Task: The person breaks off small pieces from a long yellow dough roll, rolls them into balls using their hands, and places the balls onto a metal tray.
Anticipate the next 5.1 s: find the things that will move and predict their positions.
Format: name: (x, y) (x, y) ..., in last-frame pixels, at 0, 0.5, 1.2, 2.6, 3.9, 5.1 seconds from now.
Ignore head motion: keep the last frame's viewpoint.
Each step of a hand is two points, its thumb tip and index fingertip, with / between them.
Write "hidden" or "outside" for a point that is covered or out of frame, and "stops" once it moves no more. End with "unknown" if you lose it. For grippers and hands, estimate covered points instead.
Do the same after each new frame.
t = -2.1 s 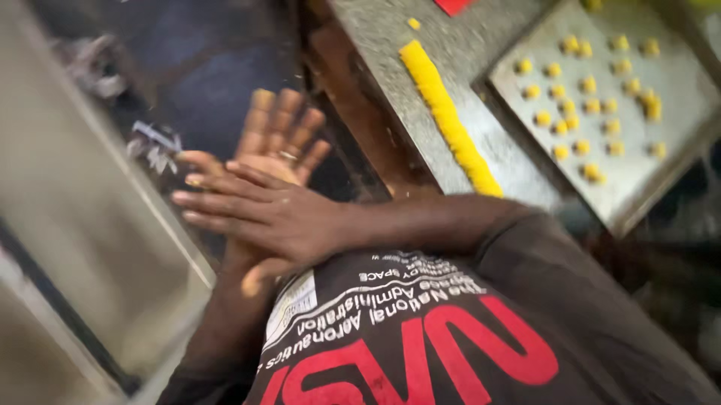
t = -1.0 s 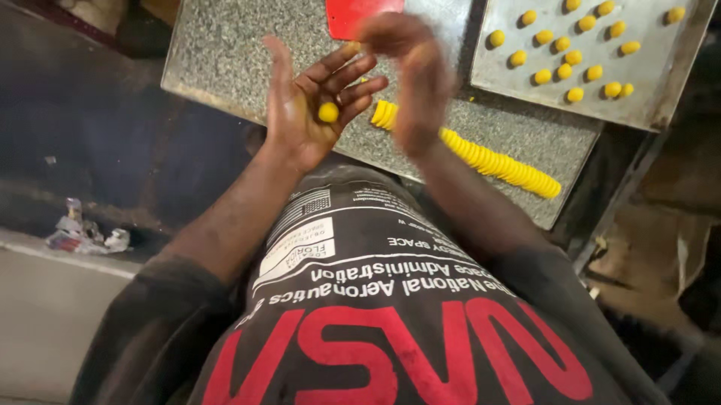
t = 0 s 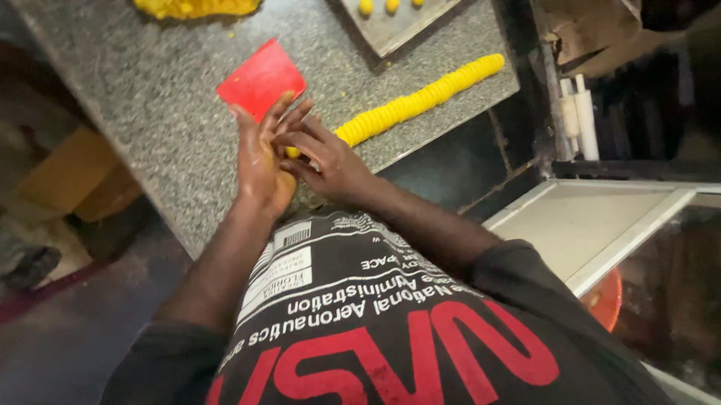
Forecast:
left hand: (232, 110)/(292, 98) (324, 142)/(311, 130) (354, 145)/(348, 126) (417, 58)/(445, 17) (469, 44)/(458, 4) (365, 152)/(346, 118)
right hand: (283, 166)/(278, 143) outside (459, 55)/(459, 46) (458, 151)/(411, 83) (452, 113)/(424, 64) unknown

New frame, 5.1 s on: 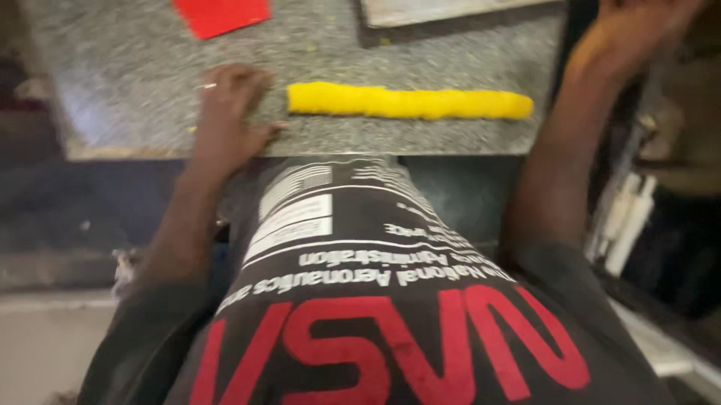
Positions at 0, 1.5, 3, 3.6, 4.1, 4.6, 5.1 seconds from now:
left hand: (286, 128)/(270, 77) (280, 15)/outside (292, 4)/outside outside (230, 30)/(250, 40) (296, 134)/(282, 79) (287, 104)/(284, 83)

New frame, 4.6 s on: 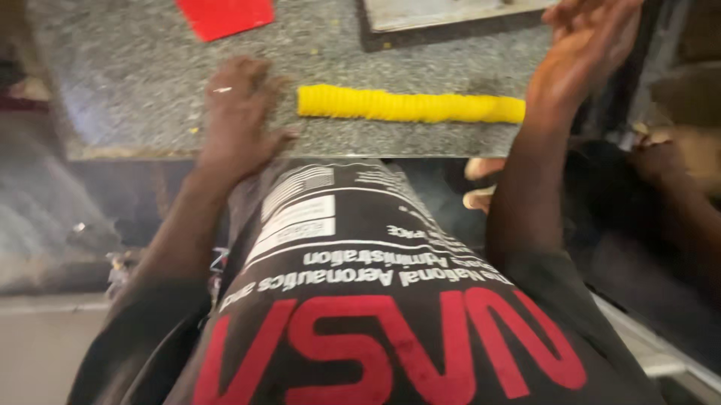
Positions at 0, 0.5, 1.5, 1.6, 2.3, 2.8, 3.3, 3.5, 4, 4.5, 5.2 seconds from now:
yellow dough ball: hidden (293, 94) hidden hidden hidden hidden (280, 50) (280, 28) hidden hidden hidden
yellow dough ball: hidden hidden hidden hidden hidden hidden hidden hidden hidden (297, 91) (280, 36)
left hand: (294, 135)/(281, 82) (286, 106)/(283, 85) (276, 36)/(372, 5) (310, 39)/outside (299, 39)/(405, 28) outside outside outside (283, 29)/(285, 29) (297, 123)/(297, 68) (253, 13)/(286, 24)

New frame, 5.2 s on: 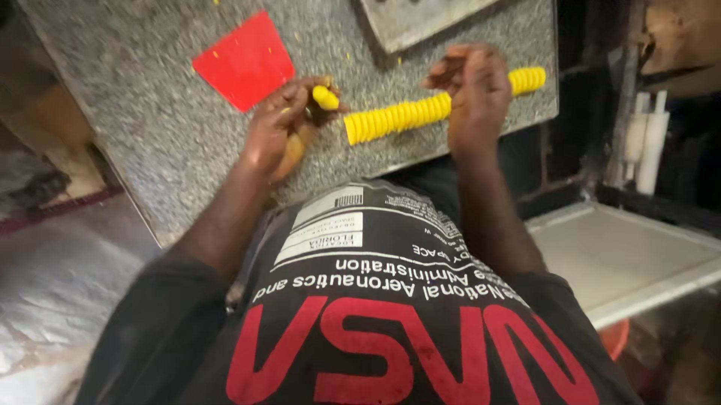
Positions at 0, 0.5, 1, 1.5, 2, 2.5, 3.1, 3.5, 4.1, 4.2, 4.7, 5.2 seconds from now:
yellow dough ball: (324, 97) hidden hidden hidden hidden hidden (379, 27) hidden hidden hidden hidden hidden
left hand: (300, 87)/(326, 84) (319, 55)/(393, 10) outside (301, 19)/outside (299, 24)/outside (296, 9)/outside (279, 36)/(305, 56) (337, 112)/(330, 102) (355, 151)/(348, 112) (351, 146)/(344, 118) (341, 130)/(344, 111) (344, 42)/(400, 11)
right hand: (474, 60)/(454, 54) (314, 111)/outside (314, 173)/(304, 31) (331, 146)/(325, 33) (320, 176)/(291, 66) (327, 119)/(297, 9) outside/(377, 5) outside (491, 49)/(468, 51) (487, 46)/(465, 49) (455, 37)/(438, 41) (330, 101)/outside

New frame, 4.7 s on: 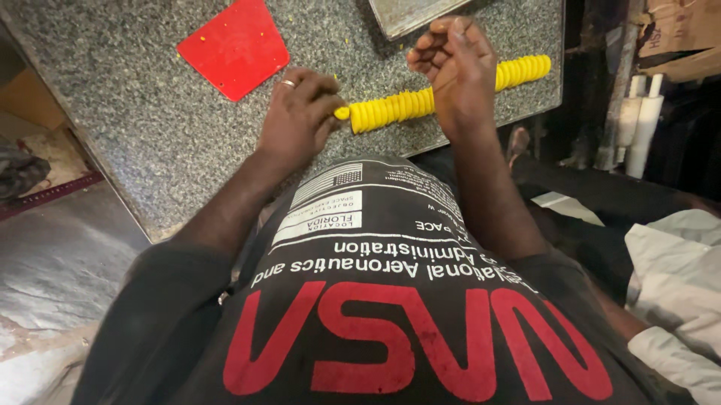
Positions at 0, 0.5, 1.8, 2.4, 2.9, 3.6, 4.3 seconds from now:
yellow dough ball: (341, 113) hidden hidden hidden hidden (319, 76) outside
left hand: (339, 123)/(342, 104) (347, 40)/(406, 4) (288, 13)/outside (301, 46)/outside (340, 23)/outside (261, 0)/(348, 11) (286, 15)/(297, 21)
right hand: (461, 29)/(442, 32) (333, 109)/outside (317, 114)/outside (333, 130)/(314, 22) (314, 192)/(284, 77) (482, 0)/outside outside

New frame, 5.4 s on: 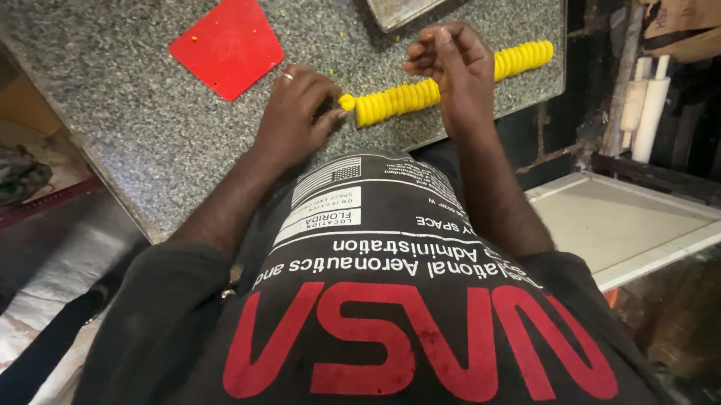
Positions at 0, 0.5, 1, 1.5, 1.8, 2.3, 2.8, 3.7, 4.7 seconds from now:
yellow dough ball: (346, 102) hidden hidden hidden (362, 62) (338, 67) (321, 75) (291, 90) hidden
left hand: (342, 118)/(335, 94) (316, 29)/(386, 11) outside (276, 12)/(391, 1) (290, 5)/(390, 2) (282, 7)/(372, 20) (345, 74)/(362, 59) (294, 59)/(315, 22) outside
right hand: (444, 33)/(429, 38) (299, 88)/outside (305, 189)/(262, 61) (309, 87)/outside (316, 84)/outside (385, 40)/(388, 17) (350, 90)/(348, 71) (360, 57)/(356, 42) (297, 126)/(267, 45)

